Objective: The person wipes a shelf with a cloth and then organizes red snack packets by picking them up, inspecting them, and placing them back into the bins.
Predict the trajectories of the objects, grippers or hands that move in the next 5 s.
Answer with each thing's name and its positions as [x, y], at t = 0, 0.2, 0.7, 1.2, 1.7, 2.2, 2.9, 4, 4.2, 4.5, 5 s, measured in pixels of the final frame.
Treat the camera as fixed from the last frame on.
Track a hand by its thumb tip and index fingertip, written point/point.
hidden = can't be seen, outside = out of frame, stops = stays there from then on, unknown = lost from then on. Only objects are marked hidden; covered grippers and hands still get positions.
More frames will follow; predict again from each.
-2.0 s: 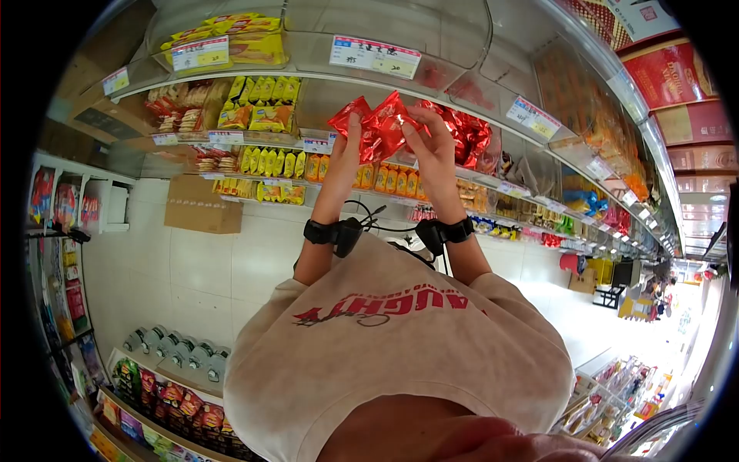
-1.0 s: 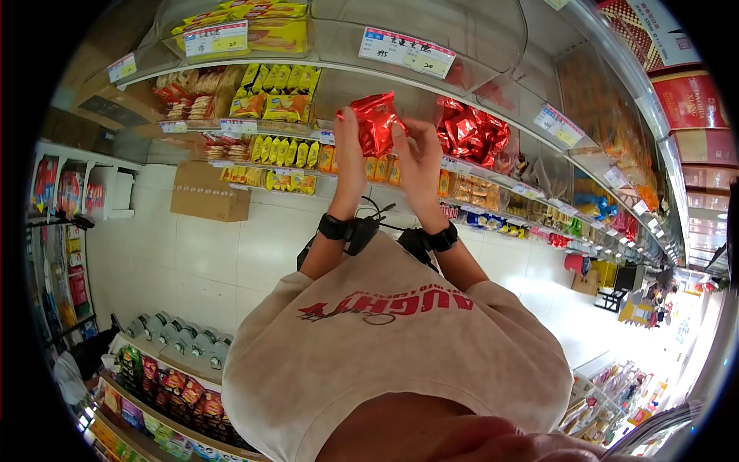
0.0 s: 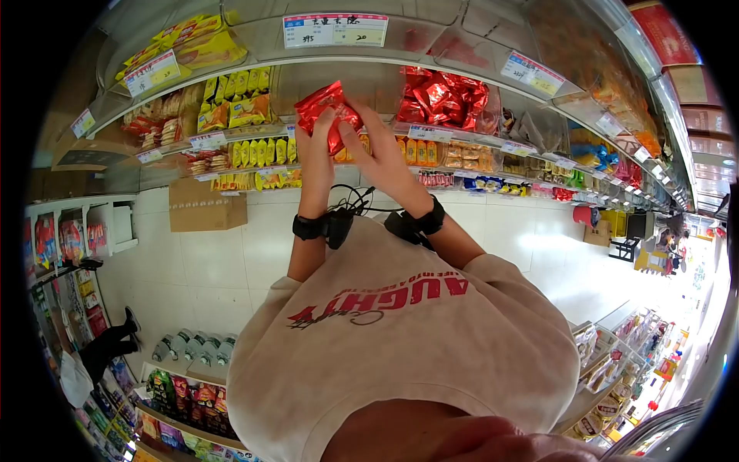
bunch of red foil snack packets: [328, 115] [321, 116] [308, 119] [313, 123] [344, 128] [354, 121] [406, 134] [310, 101] [312, 104] [311, 91] [324, 81]
left hand: [325, 109]/[327, 98] [312, 111]/[313, 99] [302, 115]/[298, 105] [311, 115]/[297, 107] [353, 124]/[331, 109] [352, 123]/[325, 107] [409, 134]/[383, 122] [305, 101]/[312, 88] [306, 91]/[312, 84] [295, 68]/[304, 59] [301, 53]/[315, 51]
right hand: [342, 129]/[347, 98] [379, 106]/[375, 93] [421, 103]/[448, 79] [447, 103]/[454, 83] [439, 119]/[439, 83] [393, 133]/[387, 116] [439, 147]/[417, 130] [313, 130]/[321, 86] [310, 114]/[320, 79] [306, 82]/[320, 61] [317, 62]/[318, 49]

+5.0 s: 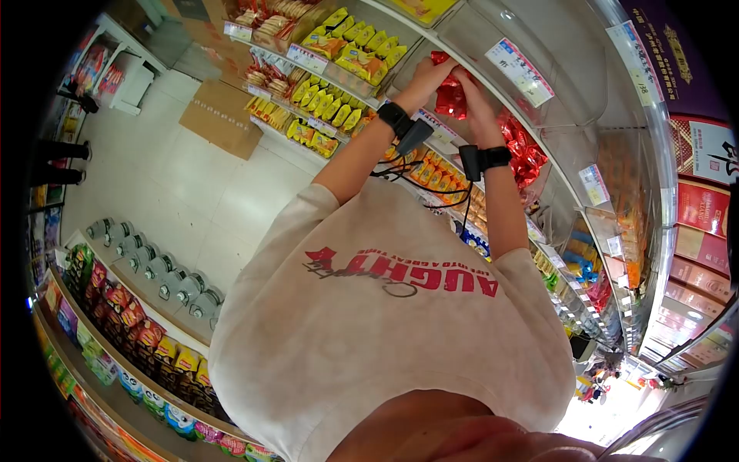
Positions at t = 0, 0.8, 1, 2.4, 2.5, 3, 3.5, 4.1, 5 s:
bunch of red foil snack packets: [448, 90] [437, 54] [442, 68] [450, 69] [448, 66] [439, 60] [448, 68] [443, 60] [451, 72]
left hand: [454, 58]/[458, 63] [457, 61]/[448, 45] [460, 62]/[455, 63] [447, 73]/[442, 62] [448, 79]/[445, 66] [432, 86]/[427, 85] [438, 68]/[444, 46] [432, 84]/[429, 73] [455, 95]/[454, 86]
right hand: [457, 73]/[457, 63] [436, 57]/[439, 48] [435, 72]/[444, 49] [455, 79]/[463, 64] [454, 77]/[462, 62] [446, 70]/[450, 58] [458, 72]/[462, 65] [463, 59]/[465, 57] [463, 84]/[461, 80]

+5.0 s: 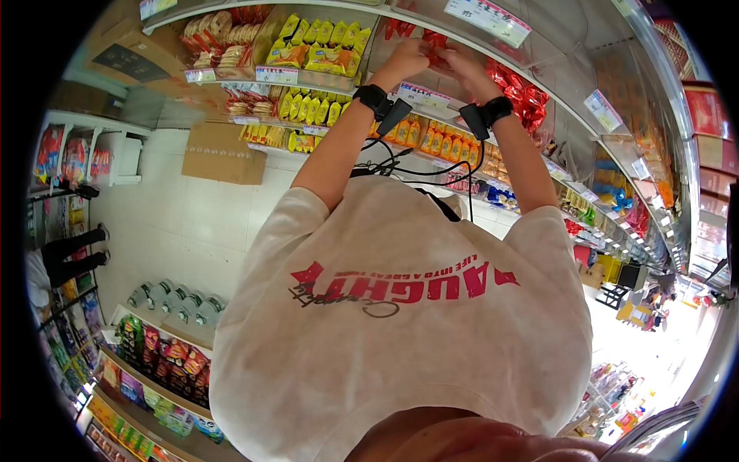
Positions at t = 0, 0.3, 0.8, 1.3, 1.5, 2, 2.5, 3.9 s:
bunch of red foil snack packets: [421, 38] [436, 44] [433, 43] [415, 35] [421, 39] [425, 40] [419, 19] [412, 33]
left hand: [434, 60]/[430, 51] [425, 34]/[420, 17] [431, 30]/[424, 16] [410, 43]/[418, 21] [409, 41]/[415, 19] [418, 39]/[420, 19] [423, 43]/[424, 30] [417, 78]/[418, 74]
right hand: [438, 46]/[435, 43] [458, 47]/[452, 39] [438, 37]/[441, 36] [424, 30]/[428, 29] [430, 29]/[433, 27] [435, 27]/[433, 24] [431, 34]/[434, 30] [409, 32]/[413, 30]

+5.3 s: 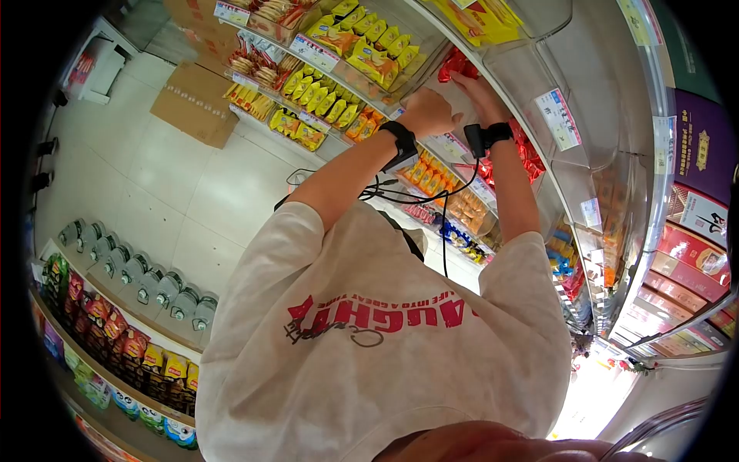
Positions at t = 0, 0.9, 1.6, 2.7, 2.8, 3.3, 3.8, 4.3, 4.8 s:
bunch of red foil snack packets: [456, 67] [462, 77] [458, 66] [471, 57] [470, 57] [462, 60] [486, 80] stops
left hand: [459, 117]/[430, 119] [458, 117]/[430, 120] [449, 117]/[432, 120] [440, 114]/[433, 111] [450, 117]/[429, 113] [449, 114]/[430, 115] [448, 118]/[436, 116] [469, 115]/[460, 109] [528, 206]/[519, 201]
right hand: [455, 72]/[466, 61] [472, 85]/[473, 83] [475, 80]/[470, 79] [470, 68]/[472, 60] [473, 71]/[474, 63] [474, 76]/[477, 68] [469, 99]/[471, 91] [521, 207]/[519, 195] [530, 237]/[527, 228]

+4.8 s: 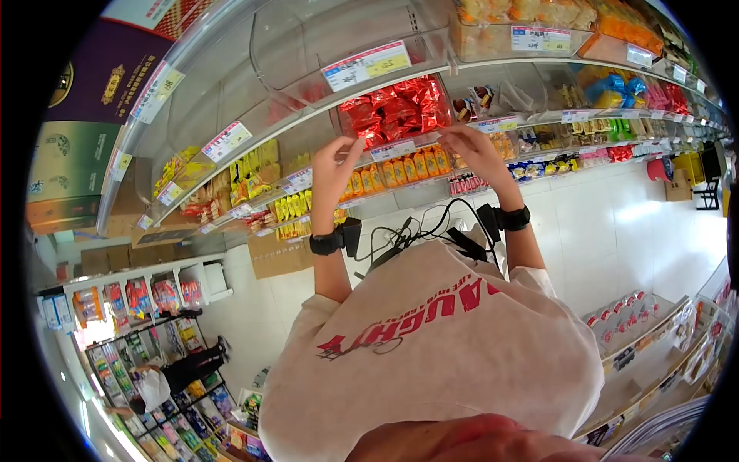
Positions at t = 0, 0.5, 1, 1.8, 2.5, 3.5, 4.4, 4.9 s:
bunch of red foil snack packets: [398, 120] [424, 114] [424, 131] [335, 168] [310, 179] [339, 170] [395, 154] [333, 170]
left hand: [363, 143]/[363, 146] [428, 107]/[417, 109] [413, 128]/[407, 130] [340, 162]/[338, 151] [303, 163]/[320, 152] [347, 155]/[345, 143] [396, 146]/[388, 134] [330, 158]/[329, 144]
right hand: [451, 137]/[442, 132] [521, 149]/[511, 143] [483, 147]/[475, 140] [413, 103]/[418, 88] [417, 102]/[422, 89] [398, 104]/[410, 82] [405, 145]/[404, 128] [428, 105]/[410, 100]

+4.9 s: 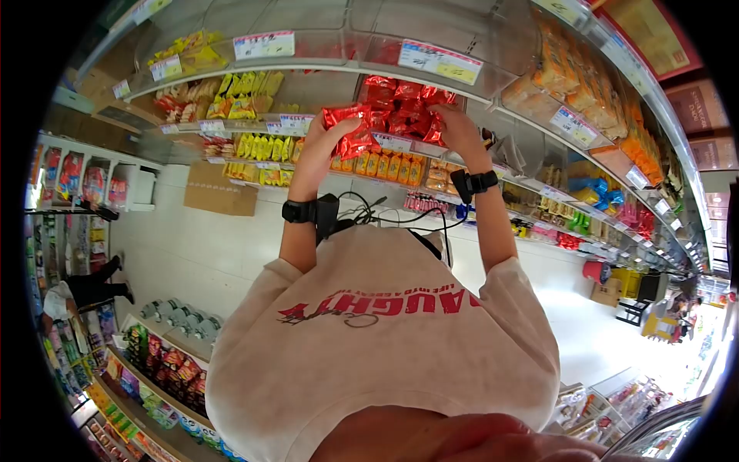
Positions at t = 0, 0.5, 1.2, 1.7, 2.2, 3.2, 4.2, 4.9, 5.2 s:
bunch of red foil snack packets: [351, 129] [317, 124] [336, 129] [352, 142] [350, 168] [260, 142] [299, 130] [294, 98] [280, 85]
left hand: [355, 117]/[355, 105] [316, 114]/[322, 100] [339, 124]/[342, 110] [344, 118]/[352, 112] [338, 156]/[347, 142] [257, 130]/[265, 120] [285, 105]/[298, 107] [295, 90]/[300, 84] [277, 69]/[285, 65]
right hand: [445, 122]/[434, 109] [438, 115]/[439, 111] [347, 140]/[356, 131] [365, 164]/[379, 147] [370, 179]/[379, 166] [278, 129]/[283, 116] [304, 137]/[311, 135] [302, 102]/[305, 103] [284, 82]/[294, 79]

